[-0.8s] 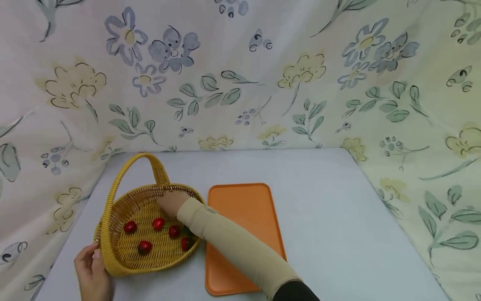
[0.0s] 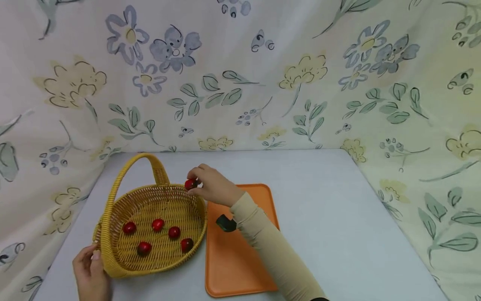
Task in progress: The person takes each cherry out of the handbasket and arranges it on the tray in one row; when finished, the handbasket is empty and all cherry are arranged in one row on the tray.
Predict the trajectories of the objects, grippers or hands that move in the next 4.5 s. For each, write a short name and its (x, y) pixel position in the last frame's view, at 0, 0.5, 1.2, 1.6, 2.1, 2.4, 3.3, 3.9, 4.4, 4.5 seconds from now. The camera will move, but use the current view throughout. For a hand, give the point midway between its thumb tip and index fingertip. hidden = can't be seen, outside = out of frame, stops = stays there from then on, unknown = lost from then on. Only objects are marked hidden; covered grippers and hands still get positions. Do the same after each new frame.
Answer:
red cherry: (190, 185) (218, 192) (215, 195) stops
red cherry: (174, 233) (174, 233) (174, 233) (174, 233) (174, 233) (174, 233) (171, 220) (221, 179) (229, 194) (228, 195)
right hand: (186, 189) (215, 194) (213, 197) (214, 196) (173, 209) (167, 226) (168, 222) (218, 182) (227, 196) (227, 197)

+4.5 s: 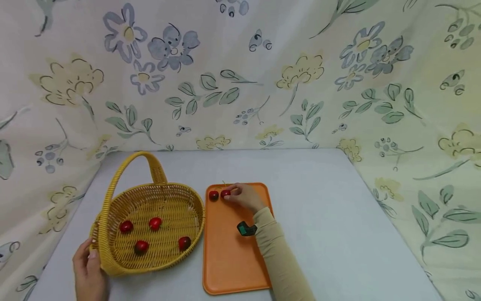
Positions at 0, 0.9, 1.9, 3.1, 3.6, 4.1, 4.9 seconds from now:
dark red cherry: (184, 242) (184, 242) (184, 242) (173, 232) (222, 194) (234, 194) (234, 195)
right hand: (225, 196) (224, 196) (187, 214) (168, 235) (218, 196) (232, 195) (232, 196)

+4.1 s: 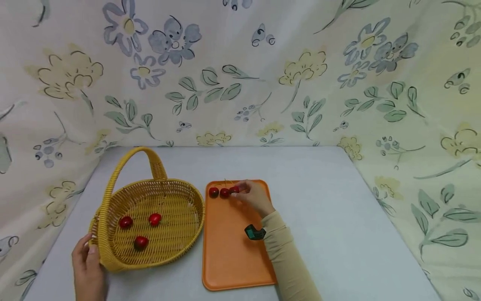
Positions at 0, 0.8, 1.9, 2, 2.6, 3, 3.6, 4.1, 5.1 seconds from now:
bright red cherry: (155, 219) (155, 219) (155, 219) (155, 219) (151, 218) (176, 196) (248, 183) (249, 189) (245, 192)
right hand: (232, 192) (233, 193) (150, 211) (146, 216) (145, 223) (167, 198) (243, 183) (246, 190) (244, 193)

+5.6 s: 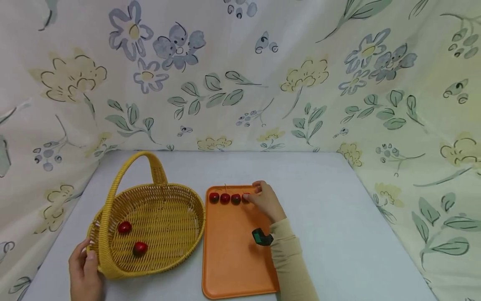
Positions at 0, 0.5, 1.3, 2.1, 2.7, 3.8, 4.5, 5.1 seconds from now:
dark red cherry: (140, 249) (140, 249) (134, 251) (138, 241) (238, 195) (256, 197) stops
right hand: (246, 191) (167, 212) (133, 253) (138, 246) (233, 199) (255, 199) (255, 198) (243, 194)

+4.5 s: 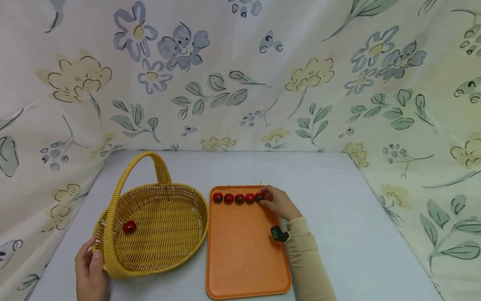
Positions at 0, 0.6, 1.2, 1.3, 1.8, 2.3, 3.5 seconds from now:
red cherry: (129, 227) (129, 227) (129, 227) (129, 227) (127, 224) (139, 217) (270, 198)
right hand: (259, 198) (247, 194) (147, 216) (139, 220) (125, 233) (135, 225) (267, 199)

